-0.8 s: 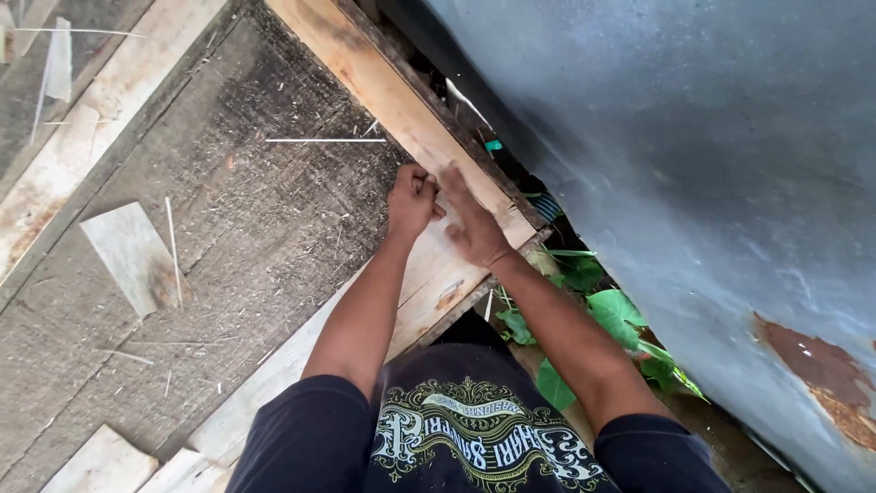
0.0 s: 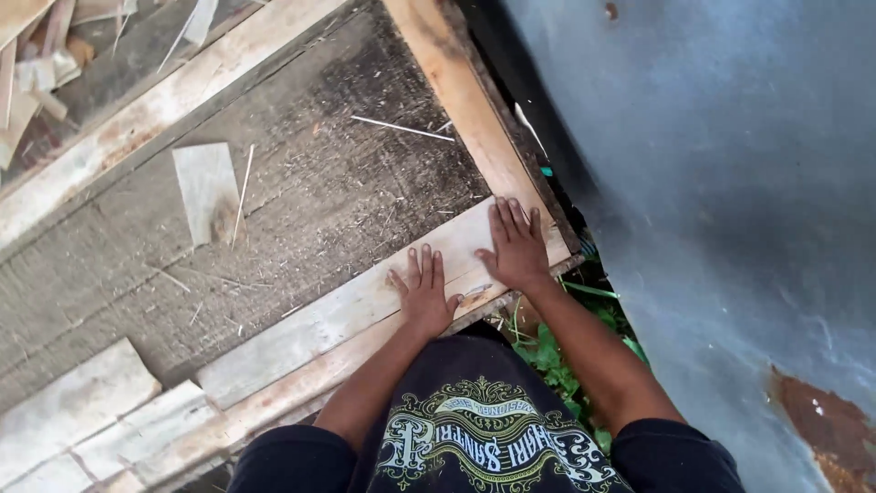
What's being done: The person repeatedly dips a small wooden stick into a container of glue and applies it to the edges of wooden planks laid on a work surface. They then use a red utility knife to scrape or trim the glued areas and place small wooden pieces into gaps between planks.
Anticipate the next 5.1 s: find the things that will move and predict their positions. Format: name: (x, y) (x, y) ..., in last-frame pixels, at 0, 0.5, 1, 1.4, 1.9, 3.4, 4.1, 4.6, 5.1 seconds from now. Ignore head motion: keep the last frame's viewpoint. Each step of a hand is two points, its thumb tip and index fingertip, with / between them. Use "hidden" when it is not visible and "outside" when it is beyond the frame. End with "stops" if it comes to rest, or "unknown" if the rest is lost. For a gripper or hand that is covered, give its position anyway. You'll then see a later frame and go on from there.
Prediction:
pale rectangular veneer offcut: (207, 192) (207, 192) (207, 192) (207, 192) (204, 189) (67, 38) stops
thin wooden stick: (402, 127) (402, 127) (403, 119) (265, 179) (253, 175) (132, 73) stops
thin wooden stick: (242, 194) (242, 194) (242, 194) (242, 194) (255, 174) (79, 75) stops
small pale veneer scrap: hidden hidden hidden hidden hidden (258, 94) (228, 107) (220, 108) outside
left hand: (462, 295)/(438, 254) (431, 291)/(413, 254) (307, 302)/(279, 280) (226, 255)/(199, 239) (201, 248)/(179, 223) (99, 206)/(98, 193) (148, 177)/(150, 166) (151, 161)/(152, 149) (147, 160)/(149, 149)
right hand: (474, 253)/(490, 206) (464, 195)/(474, 170) (432, 147)/(443, 139) (283, 210)/(290, 204) (251, 209)/(274, 207) (185, 81)/(208, 66) (193, 116)/(202, 99) (192, 125)/(199, 112) (134, 66)/(142, 76)

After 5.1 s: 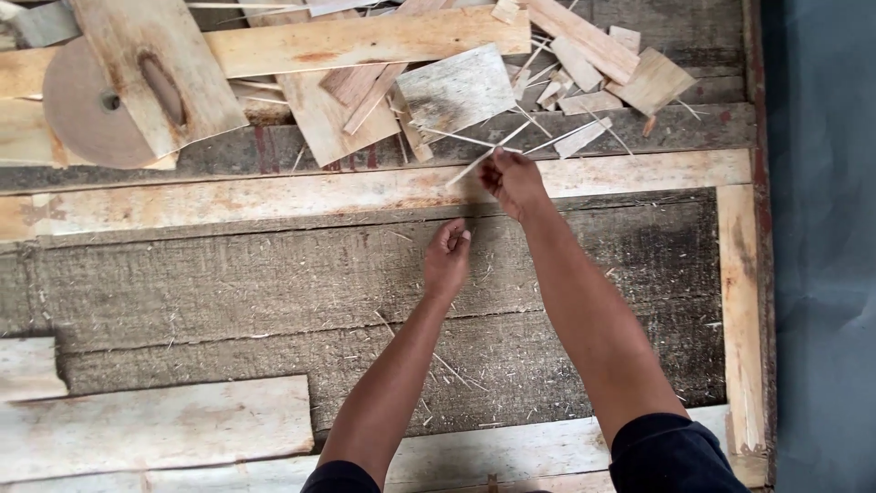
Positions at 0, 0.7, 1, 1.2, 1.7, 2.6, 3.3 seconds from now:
thin wooden stick: (487, 153) (485, 131) (485, 131) (485, 131) (485, 131) (485, 131) hidden
curved wood sliver: (385, 323) (385, 323) (385, 323) (385, 323) (378, 349) hidden hidden
left hand: (467, 235)/(463, 220) (394, 325)/(393, 314) (395, 398)/(398, 388) (385, 427)/(385, 416) (377, 455)/(375, 441) outside outside
right hand: (498, 147)/(493, 155) (445, 284)/(454, 278) (423, 349)/(436, 342) (426, 343)/(436, 329) (387, 370)/(397, 358) outside outside

